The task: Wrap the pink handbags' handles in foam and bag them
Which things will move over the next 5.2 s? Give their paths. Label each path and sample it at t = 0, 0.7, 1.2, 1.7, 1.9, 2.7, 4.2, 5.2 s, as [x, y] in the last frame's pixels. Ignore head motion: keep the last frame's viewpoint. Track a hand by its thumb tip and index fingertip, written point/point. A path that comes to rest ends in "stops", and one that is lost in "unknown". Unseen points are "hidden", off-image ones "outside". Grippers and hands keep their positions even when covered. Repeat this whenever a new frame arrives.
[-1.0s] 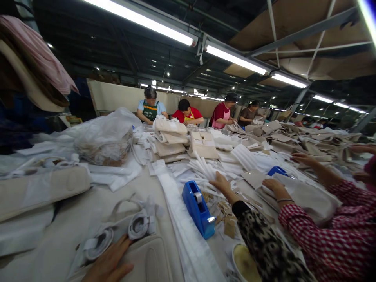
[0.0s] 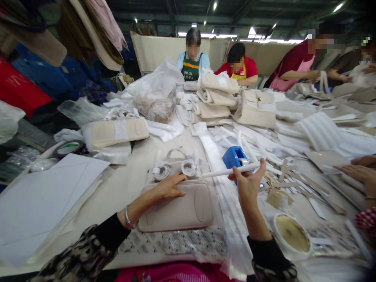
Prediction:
pale pink handbag: [176, 196] [176, 196] [176, 196] [175, 183] [176, 199] [178, 198] [166, 194] [166, 194]
white foam tube: [231, 171] [215, 181] [210, 180] hidden hidden hidden hidden hidden
left hand: [183, 194]/[188, 185] [183, 196]/[186, 187] [183, 196]/[186, 187] [183, 200]/[184, 188] [184, 201]/[186, 188] [184, 199]/[184, 190] [167, 176]/[172, 171] [173, 157]/[174, 155]
right hand: [233, 167]/[261, 161] [217, 177]/[228, 174] [213, 181]/[217, 180] unknown

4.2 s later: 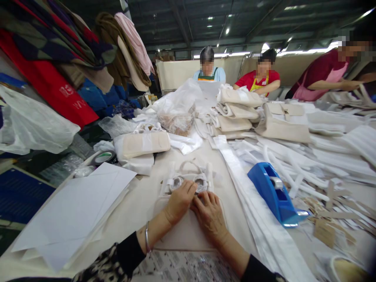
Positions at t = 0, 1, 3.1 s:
left hand: [192, 188]/[197, 184] [196, 169]/[197, 167] [193, 169]/[197, 168]
right hand: [193, 204]/[192, 197] [193, 159]/[191, 163] [234, 174]/[234, 183]

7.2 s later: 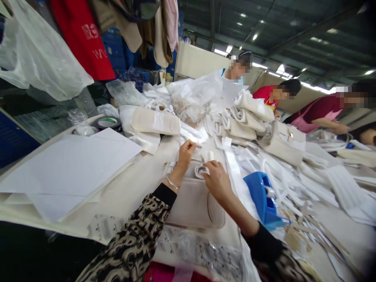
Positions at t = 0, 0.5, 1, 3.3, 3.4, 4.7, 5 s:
translucent wrapping strip: [201, 157] [193, 151] [188, 163] hidden hidden [191, 200] [191, 200]
left hand: [197, 145]/[193, 150] [185, 148]/[188, 146] [189, 147]/[192, 149] [190, 177]/[197, 173] [192, 178]/[197, 173] [188, 212]/[198, 200] [188, 214]/[197, 203]
right hand: [205, 175]/[201, 169] [193, 153]/[193, 155] [187, 164]/[182, 166] unknown

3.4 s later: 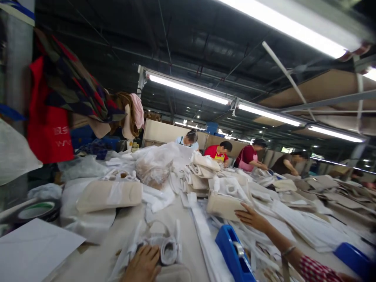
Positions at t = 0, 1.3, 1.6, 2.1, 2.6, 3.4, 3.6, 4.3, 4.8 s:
left hand: [155, 266]/[162, 253] outside outside outside outside outside/[154, 275] outside/[154, 280] outside outside

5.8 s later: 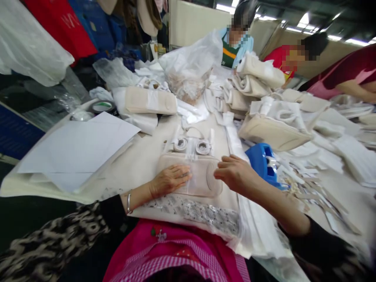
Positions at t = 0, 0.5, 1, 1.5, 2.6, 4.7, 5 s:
pale pink handbag: [190, 167] [190, 167] [190, 167] [190, 167] [188, 169] [179, 169] [179, 169]
translucent wrapping strip: [190, 167] [185, 176] [187, 178] [190, 175] [189, 169] [193, 157] [193, 157]
left hand: [185, 183]/[193, 177] [185, 184]/[189, 176] [185, 184]/[190, 176] [185, 181]/[192, 173] [171, 156]/[164, 146] unknown
right hand: [219, 176]/[222, 182] [189, 164]/[190, 165] [187, 166]/[187, 168] [189, 158]/[187, 158] [209, 156]/[215, 152] [299, 199]/[298, 194] [294, 196]/[297, 192]

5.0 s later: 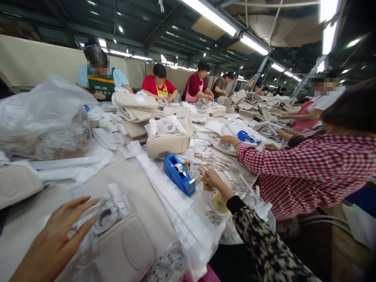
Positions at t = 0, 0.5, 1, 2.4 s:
brown paper hang tag: [207, 185] [210, 181] [203, 188] [147, 229]
left hand: [92, 216]/[99, 199] [155, 191]/[162, 182] [186, 167]/[184, 169] [148, 188]/[149, 194]
right hand: [206, 182]/[206, 178] [207, 158]/[207, 155] [190, 159]/[192, 155] [135, 222]/[129, 207]

